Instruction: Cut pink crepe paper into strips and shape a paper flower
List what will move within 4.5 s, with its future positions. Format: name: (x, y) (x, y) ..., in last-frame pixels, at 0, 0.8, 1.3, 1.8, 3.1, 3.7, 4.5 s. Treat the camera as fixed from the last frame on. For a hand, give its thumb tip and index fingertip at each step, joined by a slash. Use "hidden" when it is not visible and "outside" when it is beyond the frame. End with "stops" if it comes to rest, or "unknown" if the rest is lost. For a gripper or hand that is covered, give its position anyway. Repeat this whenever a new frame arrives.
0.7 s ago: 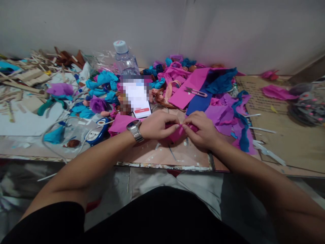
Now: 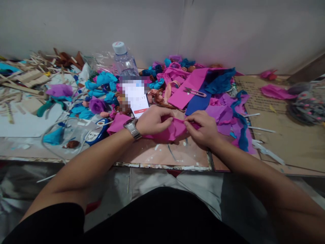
pink crepe paper strip: (171, 131) (173, 135) (170, 132) (165, 139) (163, 140) (176, 135) (177, 134)
left hand: (171, 120)/(174, 121) (175, 126)/(177, 127) (168, 119)/(172, 120) (174, 130)/(175, 133) (178, 126)/(176, 131) (181, 125)/(177, 125) (179, 127)/(179, 128)
right hand: (185, 122)/(185, 123) (180, 127)/(179, 127) (182, 125)/(181, 125) (179, 129)/(178, 128) (180, 128)/(180, 127) (182, 126)/(182, 127) (183, 126)/(183, 127)

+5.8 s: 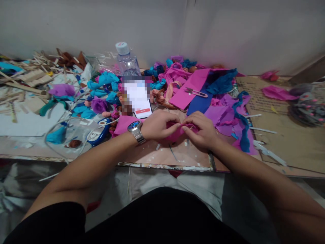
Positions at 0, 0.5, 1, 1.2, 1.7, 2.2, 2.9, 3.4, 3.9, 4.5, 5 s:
pink crepe paper strip: (175, 135) (173, 131) (173, 135) (170, 137) (167, 138) (166, 140) (177, 134) (172, 131) (175, 136) (168, 138) (167, 139)
left hand: (180, 126)/(180, 127) (174, 120)/(175, 122) (180, 127)/(180, 128) (179, 128)/(178, 130) (182, 126)/(178, 131) (182, 129)/(179, 132) (181, 128)/(178, 129) (174, 119)/(169, 122) (180, 130)/(178, 129) (180, 129)/(179, 131) (182, 125)/(176, 130)

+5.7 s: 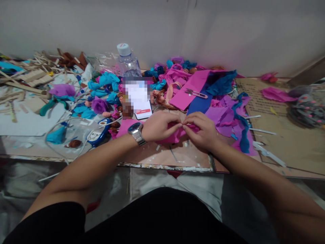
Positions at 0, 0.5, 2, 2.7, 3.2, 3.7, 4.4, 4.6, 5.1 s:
pink crepe paper strip: (175, 136) (179, 134) (181, 129) (181, 125) (180, 125) (176, 132) (177, 130) (177, 132) (176, 128)
left hand: (182, 125)/(181, 127) (184, 126)/(180, 125) (178, 124)/(178, 124) (175, 121)/(174, 122) (178, 123)/(178, 122) (181, 124)/(181, 123) (177, 121)/(179, 122) (177, 124)/(180, 124) (174, 117)/(176, 116)
right hand: (184, 126)/(183, 125) (185, 126)/(185, 127) (186, 126)/(184, 117) (195, 118)/(189, 118) (193, 119)/(186, 116) (183, 125)/(182, 123) (185, 123)/(186, 123) (184, 124)/(184, 124) (187, 122)/(187, 122)

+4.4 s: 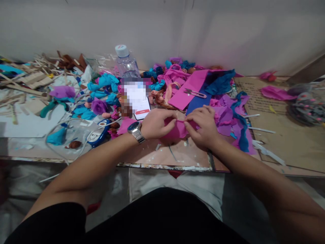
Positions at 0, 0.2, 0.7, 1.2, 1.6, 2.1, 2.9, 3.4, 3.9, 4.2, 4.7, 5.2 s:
pink crepe paper strip: (176, 130) (176, 132) (175, 128) (176, 132) (176, 134) (173, 138) (171, 138) (170, 138) (170, 137) (171, 137) (175, 135) (179, 136)
left hand: (175, 121)/(178, 122) (175, 124)/(179, 124) (173, 117)/(175, 116) (177, 122)/(180, 123) (179, 127)/(179, 128) (178, 129)/(177, 133) (181, 128)/(176, 133) (181, 127)/(176, 132) (181, 125)/(174, 131) (181, 125)/(175, 131) (182, 125)/(177, 129) (181, 127)/(179, 127)
right hand: (184, 123)/(185, 122) (183, 124)/(183, 124) (186, 122)/(185, 122) (184, 124)/(184, 124) (182, 126)/(183, 127) (181, 127)/(181, 127) (182, 126)/(181, 127) (183, 127)/(181, 127) (182, 126)/(181, 126) (182, 126)/(181, 126) stops

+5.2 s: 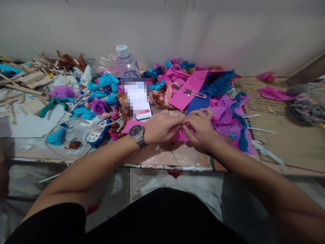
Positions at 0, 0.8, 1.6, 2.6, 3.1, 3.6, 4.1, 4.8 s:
pink crepe paper strip: (179, 136) (178, 134) (176, 135) (169, 137) (169, 137) (170, 136) (177, 133) (179, 134)

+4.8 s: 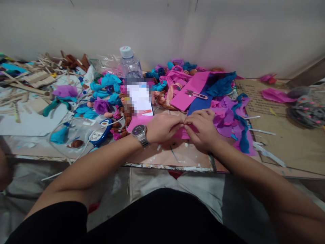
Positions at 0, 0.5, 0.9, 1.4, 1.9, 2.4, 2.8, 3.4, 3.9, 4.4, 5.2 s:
pink crepe paper strip: (180, 134) (179, 134) (180, 132) (178, 135) (176, 134) (175, 137) (177, 136) (178, 135) (171, 135) (171, 138) (172, 138)
left hand: (183, 126)/(181, 126) (181, 126)/(182, 126) (180, 124)/(180, 124) (180, 131)/(178, 132) (174, 128)/(176, 133) (179, 131)/(176, 134) (183, 130)/(180, 131) (184, 129)/(179, 131) (180, 122)/(177, 124) (179, 128)/(178, 132) (176, 130)/(178, 133)

